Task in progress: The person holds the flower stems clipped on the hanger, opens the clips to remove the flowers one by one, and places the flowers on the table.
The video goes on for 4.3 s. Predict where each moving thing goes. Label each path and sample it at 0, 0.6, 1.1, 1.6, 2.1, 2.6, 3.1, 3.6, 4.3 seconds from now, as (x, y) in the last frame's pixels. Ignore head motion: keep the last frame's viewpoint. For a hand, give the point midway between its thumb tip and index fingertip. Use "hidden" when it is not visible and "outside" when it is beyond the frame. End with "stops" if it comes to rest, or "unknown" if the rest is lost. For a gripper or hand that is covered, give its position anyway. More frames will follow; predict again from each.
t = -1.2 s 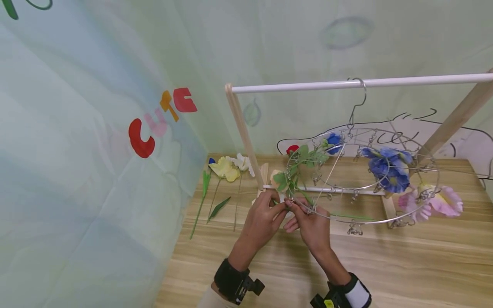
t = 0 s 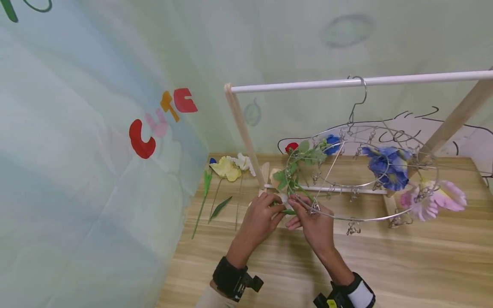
cream tulip with green stem: (289, 212) (287, 216) (288, 219) (287, 221) (288, 220) (290, 221) (293, 223) (296, 224) (297, 227)
left hand: (276, 209) (272, 214) (274, 218) (275, 218) (276, 218) (280, 219) (282, 220) stops

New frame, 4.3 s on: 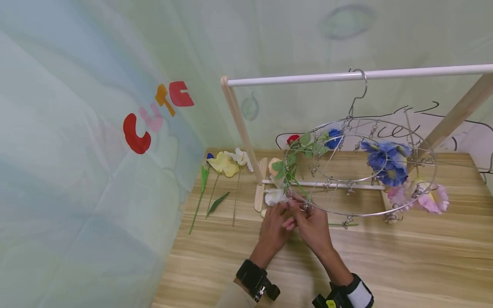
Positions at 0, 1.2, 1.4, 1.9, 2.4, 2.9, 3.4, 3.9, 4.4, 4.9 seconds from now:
round metal clip hanger: (359, 165) (359, 164) (359, 164) (348, 161) (348, 161) (348, 161) (348, 161) (347, 161) (341, 161) (336, 159)
pink iris flower: (421, 196) (421, 196) (421, 196) (421, 196) (421, 196) (444, 217) (413, 213) (383, 222) stops
left hand: (282, 215) (280, 225) (277, 219) (274, 211) (280, 214) (294, 220) stops
right hand: (279, 197) (279, 197) (279, 197) (279, 208) (320, 225) (440, 210) (431, 197) (403, 189) (380, 200) (362, 207)

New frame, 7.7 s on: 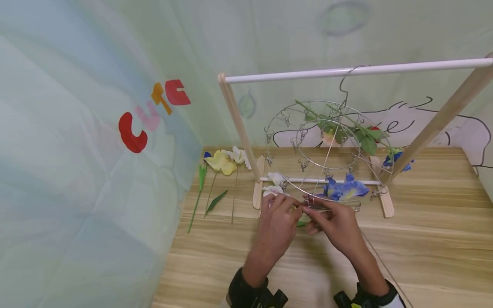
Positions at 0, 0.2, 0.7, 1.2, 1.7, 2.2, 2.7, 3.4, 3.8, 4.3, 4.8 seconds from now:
pink iris flower: (270, 200) (271, 201) (270, 202) (269, 202) (266, 204) (264, 208) (258, 211) hidden hidden hidden (266, 224)
left hand: (290, 210) (289, 213) (289, 211) (286, 210) (284, 212) (281, 215) (275, 218) (278, 229) (281, 236) (281, 242) (277, 236)

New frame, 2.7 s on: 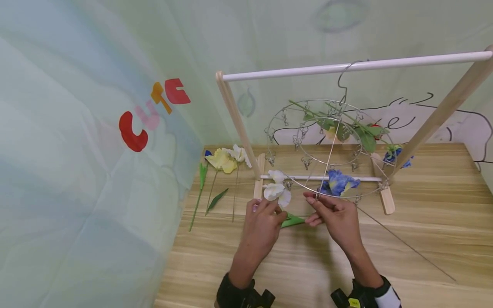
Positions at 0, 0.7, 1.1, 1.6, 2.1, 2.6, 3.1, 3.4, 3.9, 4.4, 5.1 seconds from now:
pink iris flower: (256, 208) hidden hidden hidden (266, 221) (268, 219) (266, 218) (265, 217) (266, 216) (268, 222) (272, 234)
left hand: (275, 215) (278, 226) (281, 233) (281, 239) (278, 234) (280, 226) (279, 225) (282, 226) (282, 223) (285, 222) (325, 228)
right hand: (298, 195) (297, 195) (296, 194) (296, 194) (296, 195) (300, 195) (307, 196) (323, 202) (372, 211) (380, 194) (361, 194)

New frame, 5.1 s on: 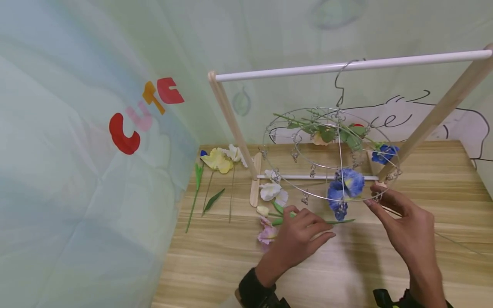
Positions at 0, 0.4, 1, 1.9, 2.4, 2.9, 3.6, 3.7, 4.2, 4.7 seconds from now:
blue iris flower: (346, 188) (346, 188) (346, 188) (349, 185) (349, 184) (337, 191) (301, 216) (300, 217) (295, 228) (290, 237)
left hand: (322, 230) (342, 234) (346, 219) (345, 209) (347, 205) (338, 207) (306, 229) (304, 232) (300, 242) (297, 253)
right hand: (358, 194) (355, 198) (354, 201) (353, 206) (354, 208) (350, 209) (357, 204) (356, 203) (351, 202) (342, 206)

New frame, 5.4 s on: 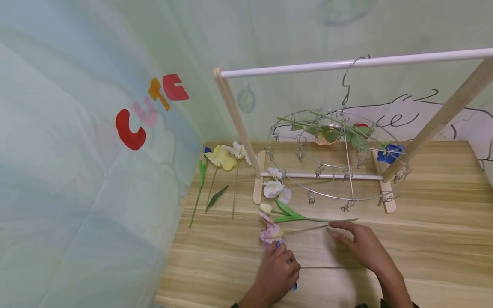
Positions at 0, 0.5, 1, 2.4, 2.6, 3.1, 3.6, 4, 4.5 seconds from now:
round metal clip hanger: (340, 154) (340, 154) (340, 154) (340, 154) (340, 154) (342, 153) (334, 151) (319, 151) (320, 152)
blue iris flower: (285, 261) (280, 261) (275, 262) (267, 263) stops
left hand: (288, 266) (282, 263) (276, 257) (271, 175) (270, 160) (267, 152) (258, 154) (248, 154) (246, 152)
right hand: (319, 227) (309, 232) (310, 235) (409, 166) (413, 163) (401, 157) (388, 153) (373, 155) (372, 158)

